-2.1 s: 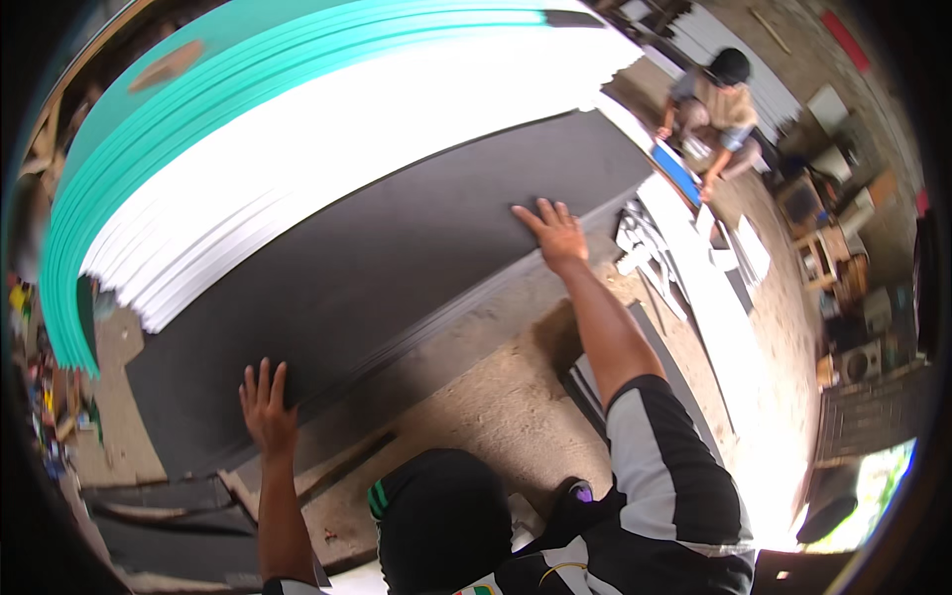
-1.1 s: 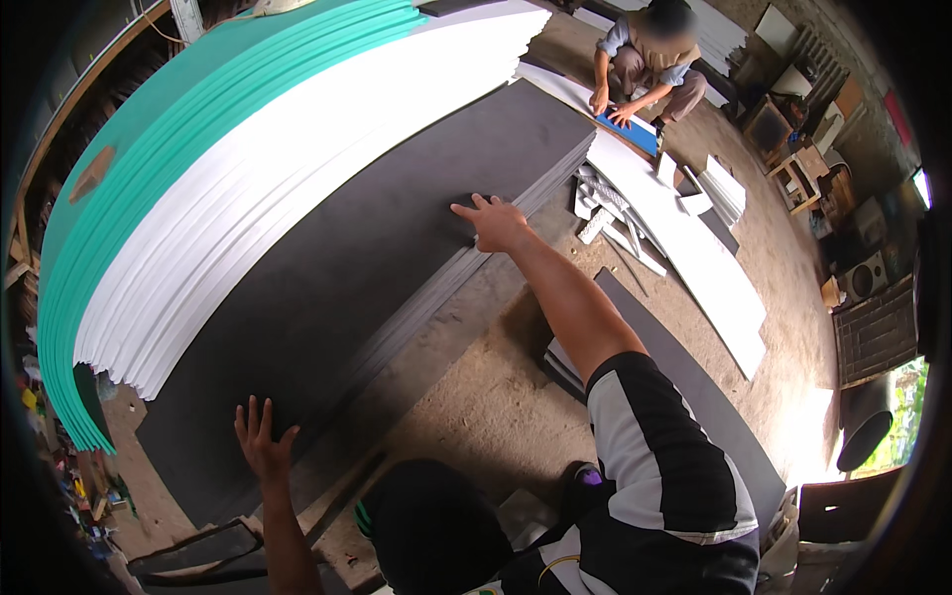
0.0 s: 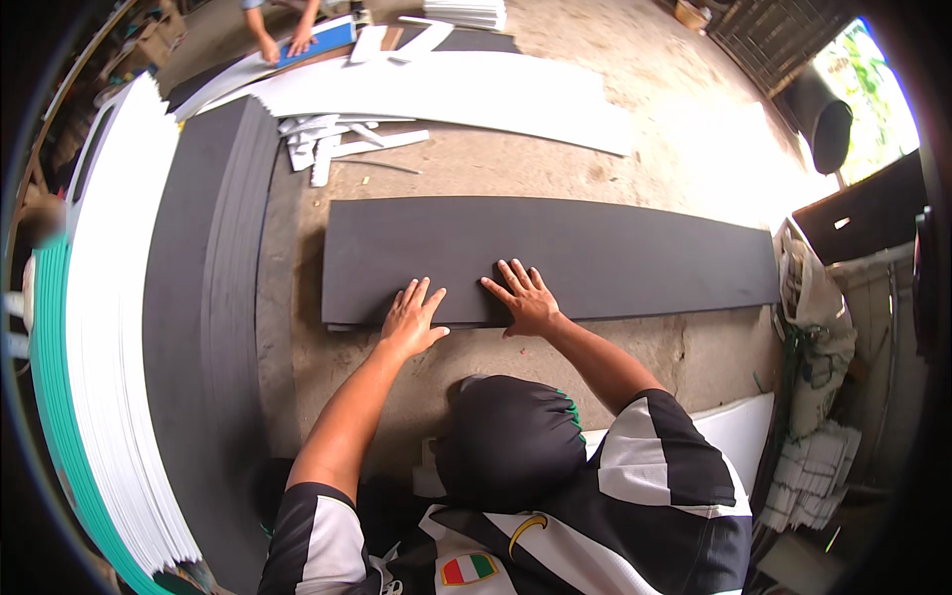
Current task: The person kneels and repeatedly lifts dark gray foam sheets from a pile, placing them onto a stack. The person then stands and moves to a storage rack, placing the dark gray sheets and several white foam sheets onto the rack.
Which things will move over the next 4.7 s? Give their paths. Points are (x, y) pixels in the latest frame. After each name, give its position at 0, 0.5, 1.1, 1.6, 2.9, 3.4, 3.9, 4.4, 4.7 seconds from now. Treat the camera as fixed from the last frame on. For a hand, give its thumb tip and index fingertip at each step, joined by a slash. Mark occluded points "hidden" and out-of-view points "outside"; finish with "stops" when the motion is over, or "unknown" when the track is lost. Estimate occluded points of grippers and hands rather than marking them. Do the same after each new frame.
dark gray foam sheet: (573, 256) (603, 263) (598, 262) (567, 240) (173, 373) (160, 440) (190, 434) (188, 397) (194, 410)
left hand: (444, 334)/(441, 291) (490, 337)/(497, 281) (417, 292)/(446, 256) (444, 233)/(489, 212) (215, 548)/(181, 515) (239, 565)/(207, 546) (251, 526)/(227, 510) (260, 510)/(228, 497) (253, 487)/(219, 481)
right hand: (507, 337)/(486, 278) (513, 329)/(509, 282) (614, 307)/(616, 282) (685, 340)/(687, 309) (362, 140)/(312, 144) (211, 224)/(180, 246) (225, 235)/(196, 255) (229, 229)/(203, 229) (240, 210)/(207, 213)

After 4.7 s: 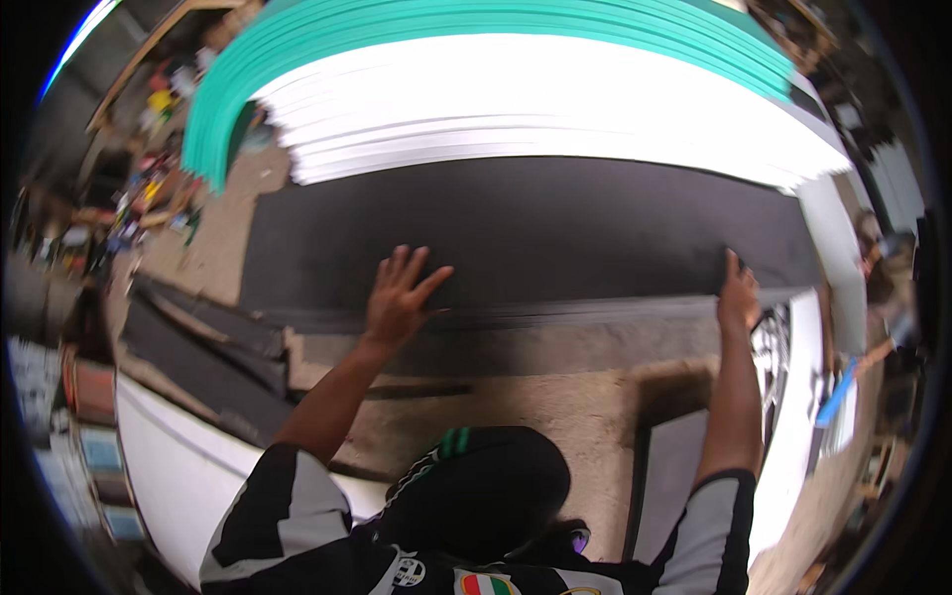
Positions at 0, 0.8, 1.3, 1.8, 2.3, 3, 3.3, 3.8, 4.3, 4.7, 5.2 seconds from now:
dark gray foam sheet: (543, 234) (558, 237) (585, 240) (672, 241) stops
dark gray foam sheet: (672, 476) (672, 476) (672, 476) (672, 476) (672, 476) outside (686, 590) (732, 588) (776, 544) (784, 480) (708, 353)
left hand: (443, 309)/(449, 265) (434, 321)/(433, 272) (453, 307)/(441, 261) (657, 397)/(675, 368) (611, 517)/(649, 509) (674, 522)/(685, 531) (722, 503)/(727, 517) (786, 501)/(785, 518) (789, 458)/(800, 472) (658, 406)/(723, 408) (340, 329)/(400, 303)
right hand: (736, 292)/(735, 250) (702, 288)/(703, 250) (680, 294)/(683, 248) (728, 392)/(746, 350) (602, 541)/(645, 526) (640, 575)/(663, 577) outside outside outside (744, 554)/(761, 542) (787, 438)/(798, 417)

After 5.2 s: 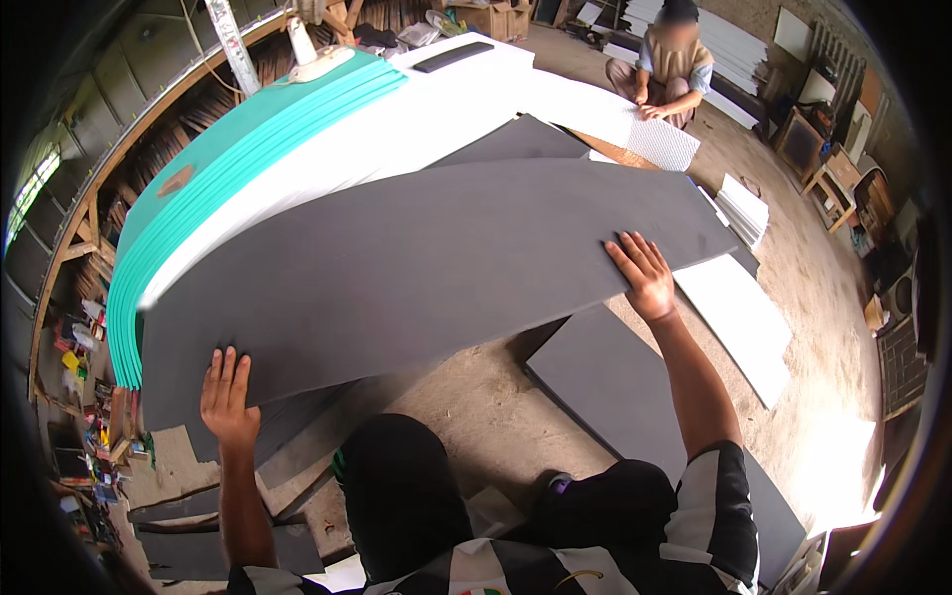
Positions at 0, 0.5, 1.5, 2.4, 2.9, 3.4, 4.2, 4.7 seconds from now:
dark gray foam sheet: (431, 268) (333, 280) (332, 282) (326, 295) (334, 291) (361, 261) stops
dark gray foam sheet: (632, 402) (632, 402) (632, 402) (632, 402) (632, 402) (632, 402) (632, 402) (728, 467)
left hand: (229, 396)/(241, 358) (236, 421)/(237, 395) (295, 408)/(279, 378) (317, 393)/(287, 367) (314, 387)/(284, 366) (429, 319)/(421, 274) (592, 450)/(624, 421) (643, 410)/(661, 410)
right hand: (628, 263)/(609, 241) (481, 226)/(448, 215) (500, 221)/(477, 203) (509, 241)/(486, 204) (475, 251)/(473, 218) (493, 279)/(492, 243) (626, 485)/(650, 445) (664, 474)/(688, 456)

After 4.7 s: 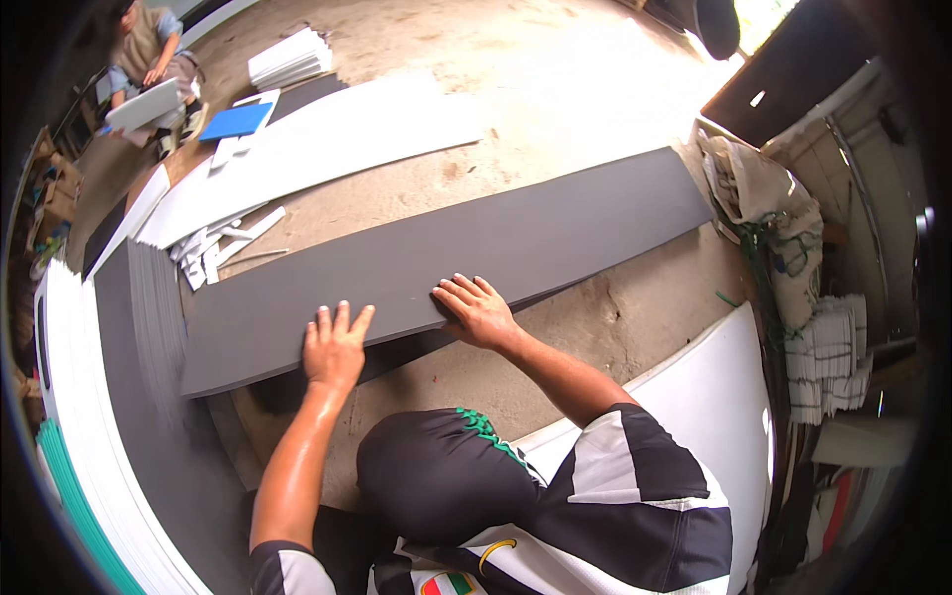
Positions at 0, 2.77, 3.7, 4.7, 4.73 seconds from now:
dark gray foam sheet: (469, 265) (213, 563) (177, 515) (152, 501) (152, 501)
left hand: (349, 332)/(364, 307) outside outside (213, 494)/(187, 482) (211, 481)/(185, 467)
right hand: (448, 324)/(442, 288) (163, 343)/(146, 370) (156, 361)/(140, 375) (176, 402)/(146, 406) (178, 403)/(146, 406)

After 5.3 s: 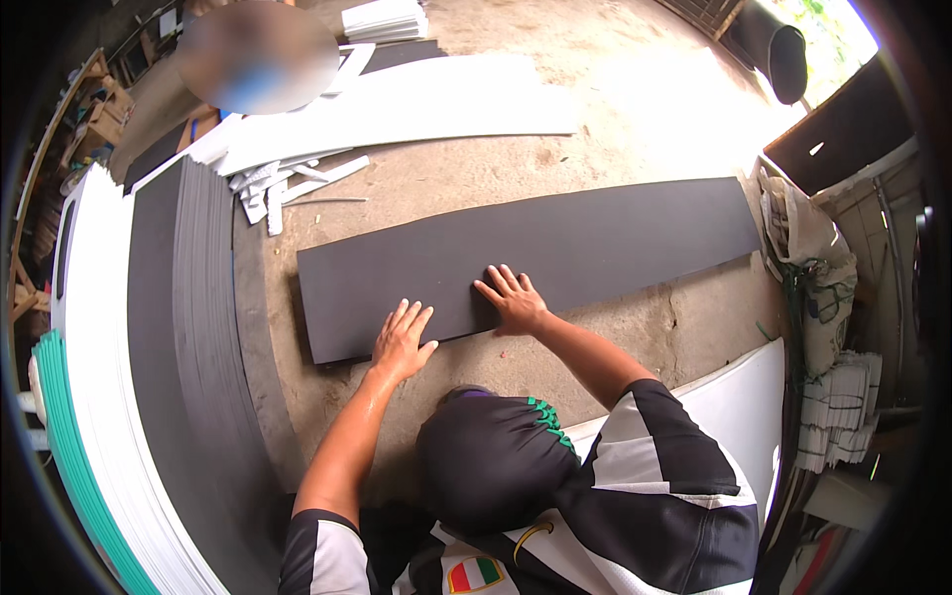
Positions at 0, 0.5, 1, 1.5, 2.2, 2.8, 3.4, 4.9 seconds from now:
dark gray foam sheet: (543, 260) (567, 253) (523, 250) (442, 252) (198, 399) (188, 472) (217, 484) (211, 466)
left hand: (433, 345)/(428, 307) (469, 328)/(474, 284) (382, 286)/(421, 253) (202, 347)/(235, 298) outside/(208, 583) outside (289, 583)/(263, 572) (281, 550)/(252, 550)
right hand: (493, 328)/(473, 281) (526, 313)/(523, 273) (631, 304)/(619, 273) (626, 277)/(610, 251) (367, 191)/(324, 193) (179, 315)/(158, 340) (194, 287)/(173, 313) (207, 343)/(173, 338)

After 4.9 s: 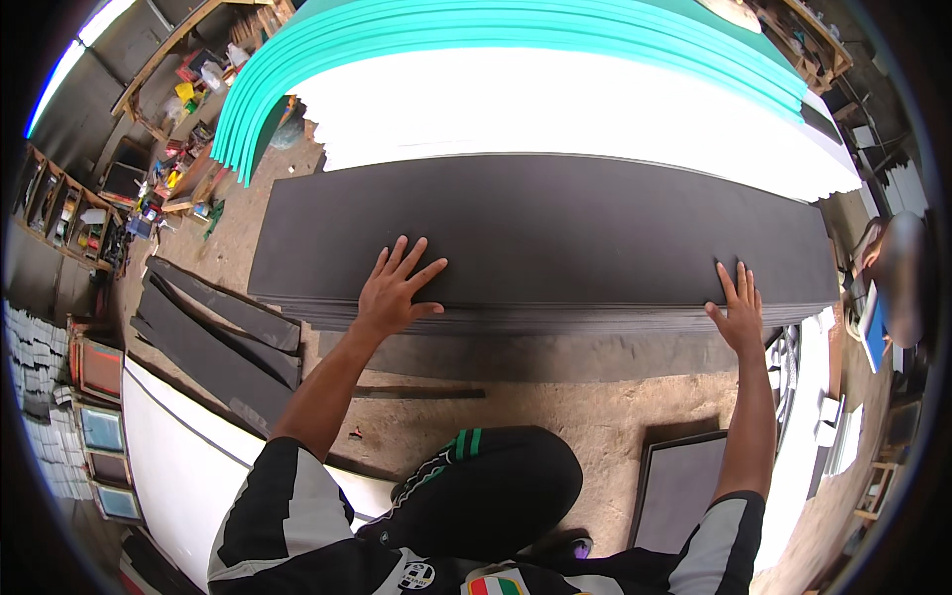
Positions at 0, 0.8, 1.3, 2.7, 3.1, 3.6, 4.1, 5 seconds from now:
dark gray foam sheet: (558, 234) (667, 212) (667, 212) (667, 212) (667, 212) (667, 212) (667, 212) hidden
dark gray foam sheet: (681, 491) (681, 491) (681, 491) outside (759, 578) (766, 468) (685, 304) (552, 233)
left hand: (444, 315)/(442, 260) (674, 438)/(715, 412) (611, 532)/(649, 529) (732, 539)/(727, 556) (772, 505)/(777, 526) (623, 393)/(702, 408) (341, 305)/(402, 274) (434, 307)/(442, 265)
right hand: (706, 310)/(720, 264) (707, 422)/(743, 397) (593, 569)/(637, 564) outside outside (747, 557)/(767, 542) (793, 395)/(800, 370) (760, 302)/(745, 261)

